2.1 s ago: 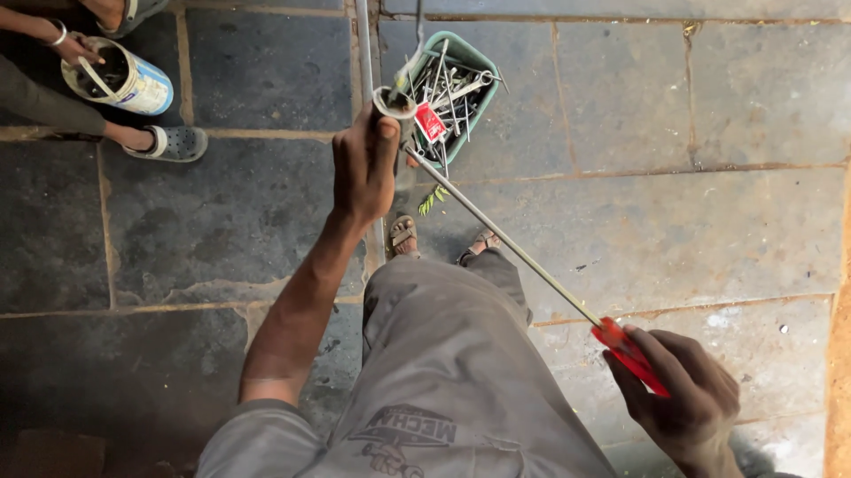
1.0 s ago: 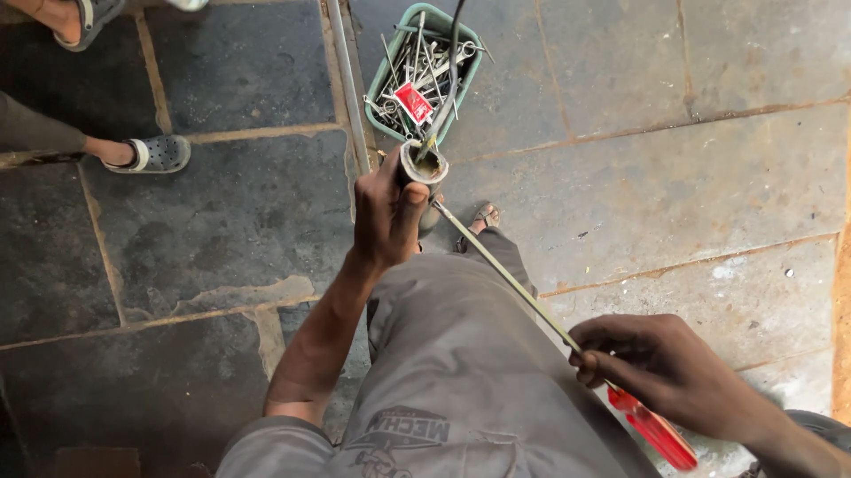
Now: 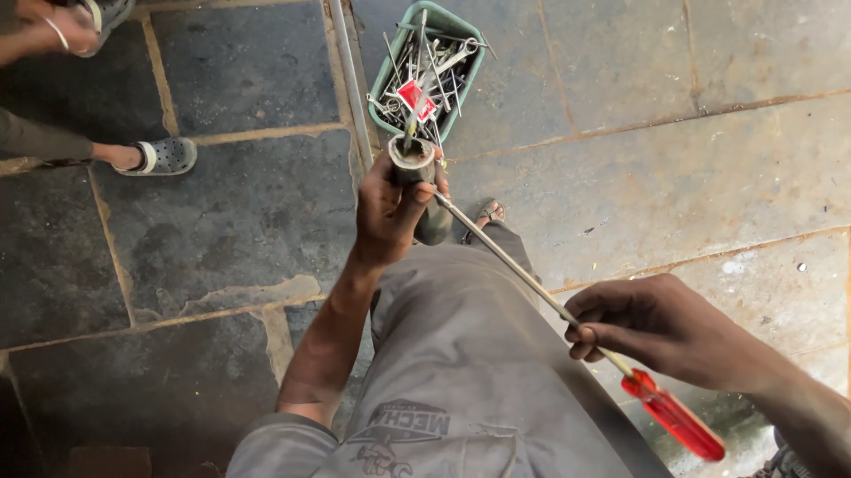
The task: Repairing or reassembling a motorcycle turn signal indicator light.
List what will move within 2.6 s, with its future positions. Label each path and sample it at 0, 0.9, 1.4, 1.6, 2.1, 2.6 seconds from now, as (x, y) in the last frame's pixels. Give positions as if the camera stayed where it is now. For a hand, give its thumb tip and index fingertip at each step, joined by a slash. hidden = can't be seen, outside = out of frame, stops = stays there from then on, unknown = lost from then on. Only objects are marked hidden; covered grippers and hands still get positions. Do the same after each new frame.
black turn signal indicator with wires: (422, 183) (437, 245) (431, 247) stops
long red-handled screwdriver: (574, 323) (469, 197) (481, 262) (512, 303) (487, 268) (466, 237)
left hand: (428, 192)/(438, 156) (444, 206)/(464, 183) (428, 194)/(443, 193) (413, 186)/(446, 200) (409, 187)/(443, 208) (406, 182)/(441, 188)
right hand: (580, 331)/(561, 327) (476, 209)/(466, 210) (460, 210)/(457, 196) (432, 210)/(440, 199) (436, 219)/(441, 205) (480, 244)/(485, 219)

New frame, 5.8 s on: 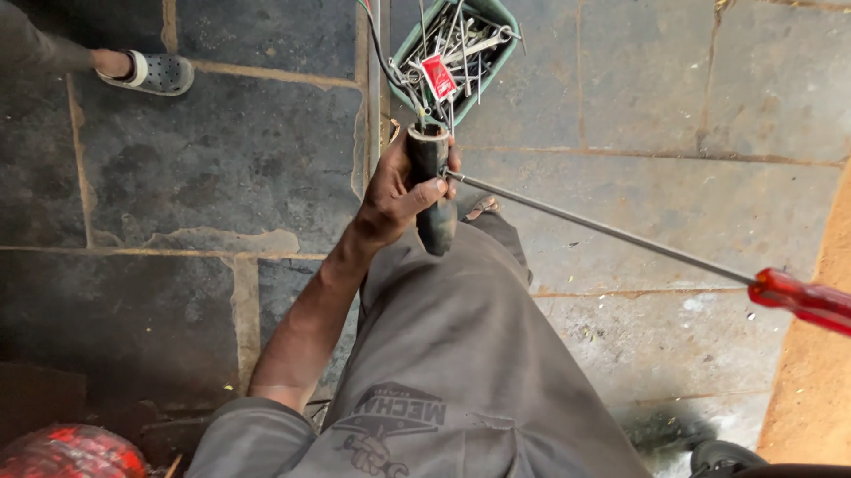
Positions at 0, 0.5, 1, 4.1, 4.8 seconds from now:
black turn signal indicator with wires: (433, 193) (427, 190) (417, 183) (414, 194) (393, 175)
long red-handled screwdriver: hidden hidden (633, 237) hidden (612, 248)
left hand: (441, 188)/(449, 146) (440, 189)/(446, 147) (433, 188)/(438, 147) (402, 136)/(427, 151) (378, 137)/(404, 139)

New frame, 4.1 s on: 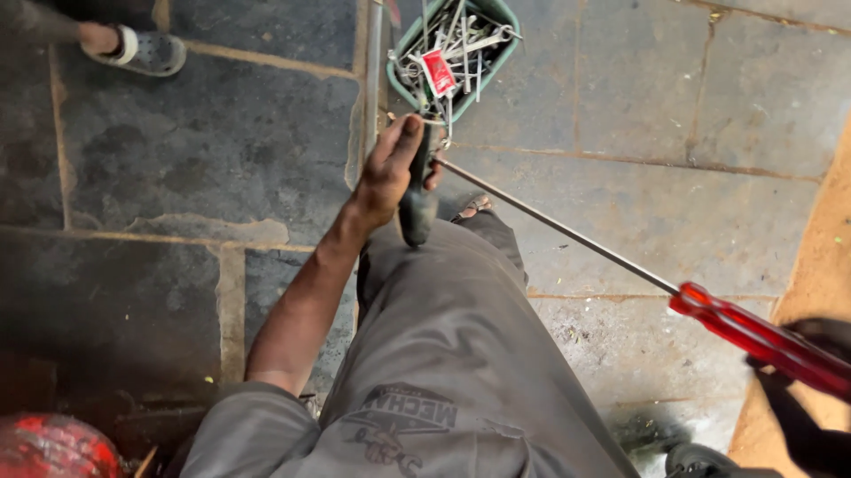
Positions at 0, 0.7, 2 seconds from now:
black turn signal indicator with wires: (420, 183) (401, 162) (402, 186)
left hand: (413, 122)/(435, 141) (389, 122)/(413, 127) (411, 136)/(421, 145)

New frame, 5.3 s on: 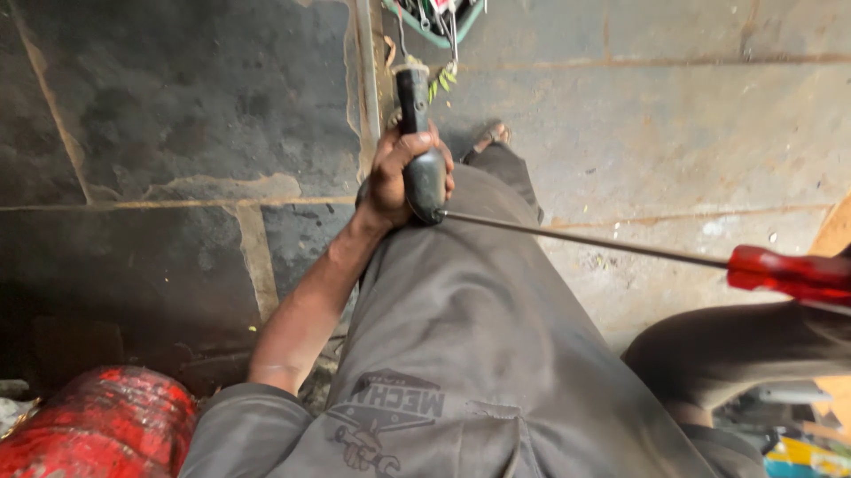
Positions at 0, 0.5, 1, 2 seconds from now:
black turn signal indicator with wires: (420, 149) (401, 160) (390, 200) (398, 215)
long red-handled screwdriver: hidden (631, 201) (608, 103) (622, 41)
left hand: (425, 135)/(434, 144) (398, 134)/(411, 146) (369, 184)/(381, 175) (387, 208)/(390, 194)

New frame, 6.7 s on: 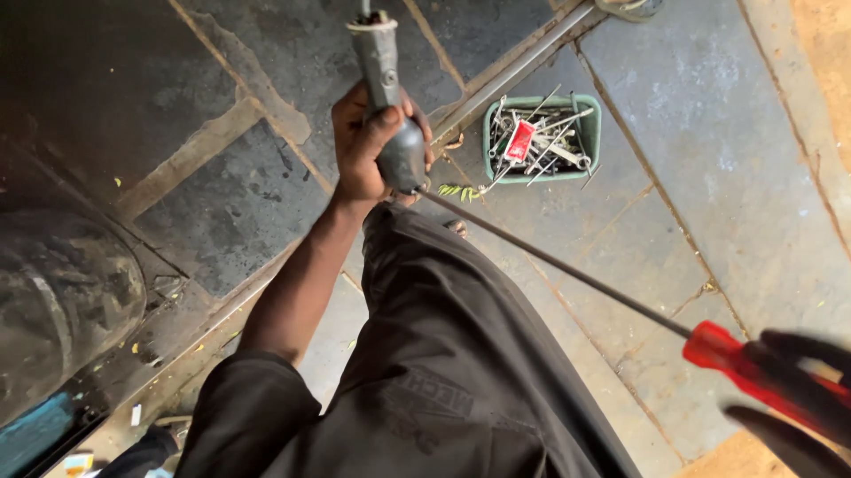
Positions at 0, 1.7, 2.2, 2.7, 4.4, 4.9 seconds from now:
black turn signal indicator with wires: (392, 119) (171, 11) (189, 11) (296, 75) outside outside
left hand: (392, 115)/(407, 113) outside (161, 7)/(189, 10) (280, 89)/(281, 81) outside outside

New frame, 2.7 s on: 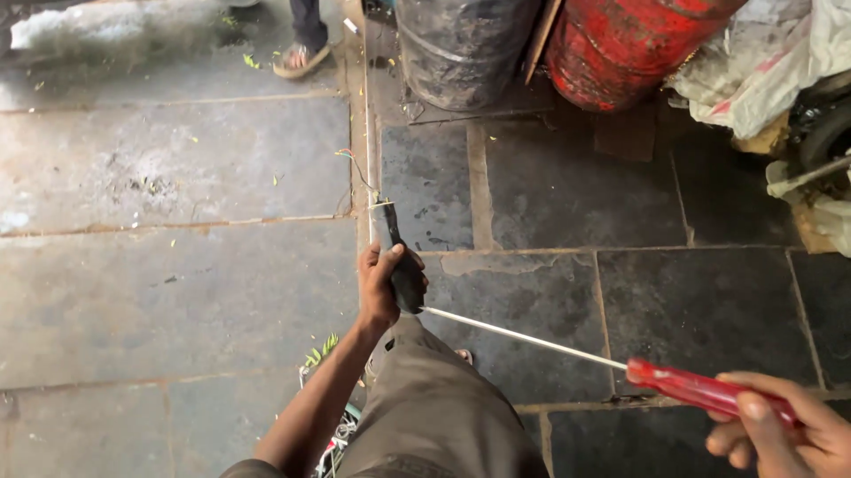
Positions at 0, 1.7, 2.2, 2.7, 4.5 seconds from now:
black turn signal indicator with wires: (402, 263) (478, 269) (489, 275) (492, 279) (523, 300)
long red-handled screwdriver: (612, 362) hidden (712, 335) (702, 319) (705, 381)
left hand: (398, 248)/(406, 254) (474, 244)/(486, 257) (481, 250)/(498, 264) (484, 257)/(499, 270) (533, 300)/(529, 302)

